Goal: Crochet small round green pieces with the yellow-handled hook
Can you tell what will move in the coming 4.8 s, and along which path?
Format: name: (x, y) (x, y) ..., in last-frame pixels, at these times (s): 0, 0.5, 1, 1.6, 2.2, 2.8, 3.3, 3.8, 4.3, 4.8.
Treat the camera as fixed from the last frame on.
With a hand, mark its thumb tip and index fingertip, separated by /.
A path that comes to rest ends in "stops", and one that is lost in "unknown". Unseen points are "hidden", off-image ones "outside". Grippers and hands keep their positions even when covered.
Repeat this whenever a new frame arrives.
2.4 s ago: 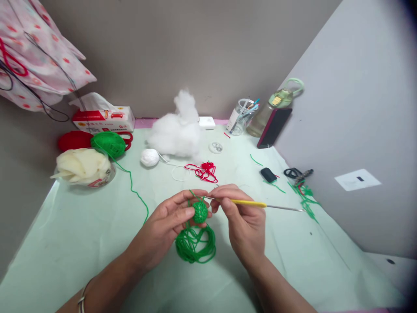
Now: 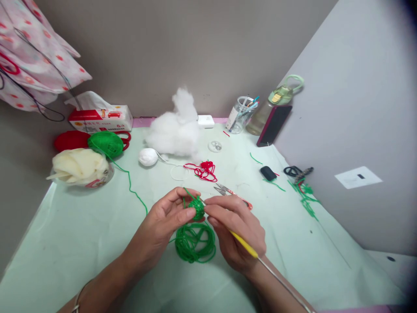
yellow-handled crochet hook: (244, 243) (242, 207) (243, 218) (241, 206) (248, 196) (227, 239) (242, 191) (247, 204) (244, 212) (250, 202)
small green crocheted ball: (196, 209) (197, 212) (196, 208) (196, 208) (190, 210) (193, 217) (187, 214) (183, 219) (186, 218) (187, 223)
left hand: (198, 206)/(199, 197) (195, 204)/(195, 173) (192, 201)/(195, 177) (197, 205)/(192, 174) (190, 198)/(199, 181) (199, 202)/(196, 179) (194, 202)/(200, 184) (194, 202)/(200, 186) (197, 200)/(199, 185) (198, 204)/(203, 189)
right hand: (211, 216)/(199, 209) (213, 205)/(205, 202) (210, 206)/(200, 203) (209, 203)/(200, 201) (227, 194)/(220, 196) (202, 212)/(188, 208) (224, 191)/(216, 196) (221, 200)/(211, 201) (216, 204)/(205, 203) (223, 200)/(212, 202)

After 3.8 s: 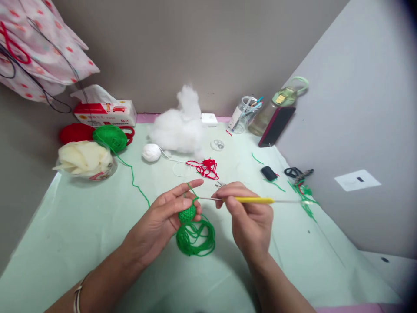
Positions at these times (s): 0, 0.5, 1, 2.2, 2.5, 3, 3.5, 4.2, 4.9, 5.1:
yellow-handled crochet hook: (251, 200) (247, 207) (254, 198) (251, 192) (234, 199) (164, 174) (147, 234) (167, 223) (253, 194) (232, 182)
small green crocheted ball: (187, 212) (189, 211) (191, 216) (193, 224) (191, 225) (157, 197) (164, 208) (180, 201) (180, 205) (181, 206)
red-handled thread snips: hidden hidden hidden hidden hidden (225, 188) (198, 203) (198, 201) (228, 191) (228, 191)
left hand: (199, 197)/(204, 182) (201, 195)/(203, 181) (202, 199)/(206, 184) (204, 200)/(205, 184) (206, 200)/(204, 187) (160, 173)/(157, 175) (160, 182)/(154, 197) (171, 182)/(167, 197) (202, 199)/(199, 191) (201, 199)/(199, 194)
right hand: (225, 195)/(216, 196) (220, 199)/(209, 197) (227, 196)/(217, 197) (228, 191)/(219, 194) (205, 198)/(198, 200) (226, 194)/(225, 190) (201, 203)/(193, 206) (198, 202)/(195, 202) (246, 178)/(234, 163) (218, 185)/(209, 188)

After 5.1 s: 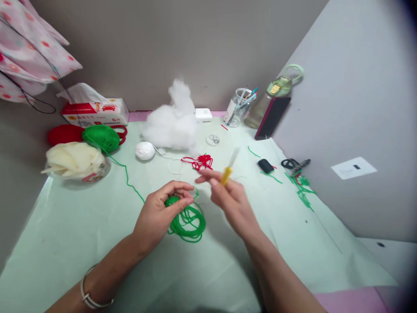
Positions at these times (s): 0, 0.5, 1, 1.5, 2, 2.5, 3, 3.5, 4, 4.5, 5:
yellow-handled crochet hook: (226, 176) (214, 188) (224, 172) (225, 173) (229, 172) (259, 162) (206, 185) (198, 193) (265, 175) (233, 183) (222, 181)
small green crocheted ball: (172, 203) (171, 205) (181, 187) (184, 191) (181, 188) (246, 160) (239, 143) stops
loose coil of green yarn: (188, 222) (188, 222) (188, 222) (188, 222) (188, 222) (188, 222) (188, 222) (176, 215) (157, 198) (158, 193) (157, 188)
left hand: (195, 195)/(193, 190) (185, 198)/(185, 205) (189, 188)/(194, 179) (190, 186)/(190, 194) (190, 191)/(185, 188) (155, 166)/(174, 183) (170, 176)/(177, 205) (168, 173)/(175, 171) (88, 144)/(98, 141) (191, 190)/(207, 196) (178, 181)/(179, 183)
right hand: (212, 180)/(203, 183) (193, 197)/(192, 207) (208, 177)/(205, 187) (207, 178)/(204, 188) (210, 177)/(208, 187) (248, 157)/(242, 159) (191, 194)/(192, 201) (184, 203)/(189, 211) (250, 160)/(247, 174) (201, 189)/(196, 182) (195, 189)/(195, 189)

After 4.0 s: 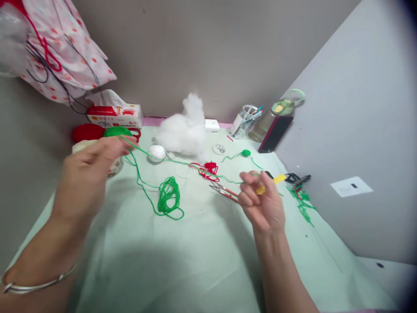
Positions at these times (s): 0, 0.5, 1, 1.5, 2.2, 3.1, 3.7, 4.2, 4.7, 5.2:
yellow-handled crochet hook: (270, 183) (241, 188) (230, 186) (217, 186) (218, 191) (224, 183) (240, 199) (224, 221) (234, 185) (236, 189)
loose coil of green yarn: (169, 197) (169, 193) (169, 188) (166, 186) (169, 186) (168, 201) stops
tiny green ring of crochet stitches: hidden hidden hidden hidden hidden (208, 199) (196, 190) (198, 191) (200, 194) (210, 193)
left hand: (122, 143)/(129, 141) (203, 192)/(216, 199) (191, 182)/(191, 185) (199, 191)/(194, 186) (202, 196)/(200, 197) (211, 203)/(207, 208) (197, 188)/(195, 191) (199, 192)/(197, 195) (201, 191)/(198, 197) (199, 189)/(194, 187)
right hand: (257, 170)/(254, 181) (212, 191)/(207, 185) (206, 191)/(205, 191) (202, 192)/(203, 194) (199, 192)/(202, 199) (206, 186)/(210, 190) (216, 193)/(208, 195) (207, 204)/(196, 198) (222, 180)/(214, 189) (221, 185)/(212, 186)

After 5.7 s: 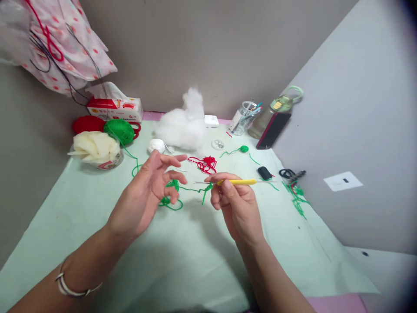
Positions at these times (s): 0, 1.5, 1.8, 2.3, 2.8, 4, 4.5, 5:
yellow-handled crochet hook: (239, 182) outside outside outside outside (266, 300) (265, 312) outside
tiny green ring of crochet stitches: (208, 187) outside (197, 312) (199, 298) (198, 283) (206, 298) (205, 292) (207, 282)
left hand: (167, 152)/(183, 166) outside/(214, 276) outside/(201, 264) (202, 300)/(192, 239) (205, 298)/(204, 246) (208, 294)/(209, 262) (212, 294)/(211, 261) (211, 292)/(215, 262)
right hand: (223, 177)/(213, 179) outside (227, 303)/(211, 306) (220, 295)/(206, 304) (239, 294)/(226, 301) (241, 290)/(225, 297) (238, 295)/(223, 301) (236, 293)/(224, 295)

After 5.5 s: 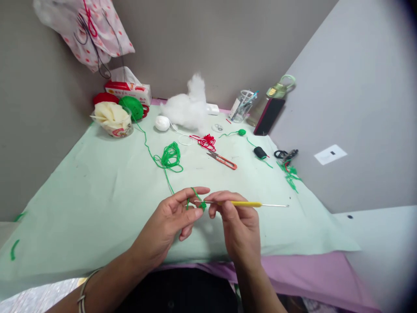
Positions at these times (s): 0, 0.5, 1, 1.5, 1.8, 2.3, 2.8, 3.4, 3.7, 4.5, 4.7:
yellow-handled crochet hook: (244, 203) (245, 202) (222, 247) (244, 211) (250, 225) (235, 230) (248, 212) (261, 221) (237, 239) (255, 206) (252, 207)
left hand: (208, 204)/(209, 189) (210, 204)/(210, 192) (206, 203)/(205, 187) (210, 206)/(208, 187) (208, 202)/(204, 185) (211, 205)/(208, 185) (214, 207)/(215, 191) (210, 202)/(213, 190) (216, 203)/(213, 186) (210, 204)/(214, 191) (211, 205)/(215, 191)
right hand: (224, 200)/(212, 200) (227, 199)/(216, 199) (211, 219)/(198, 208) (222, 204)/(213, 203) (223, 215)/(210, 208) (212, 210)/(203, 203) (225, 203)/(215, 201) (231, 210)/(219, 204) (214, 213)/(206, 204) (240, 202)/(229, 205) (230, 203)/(220, 201)

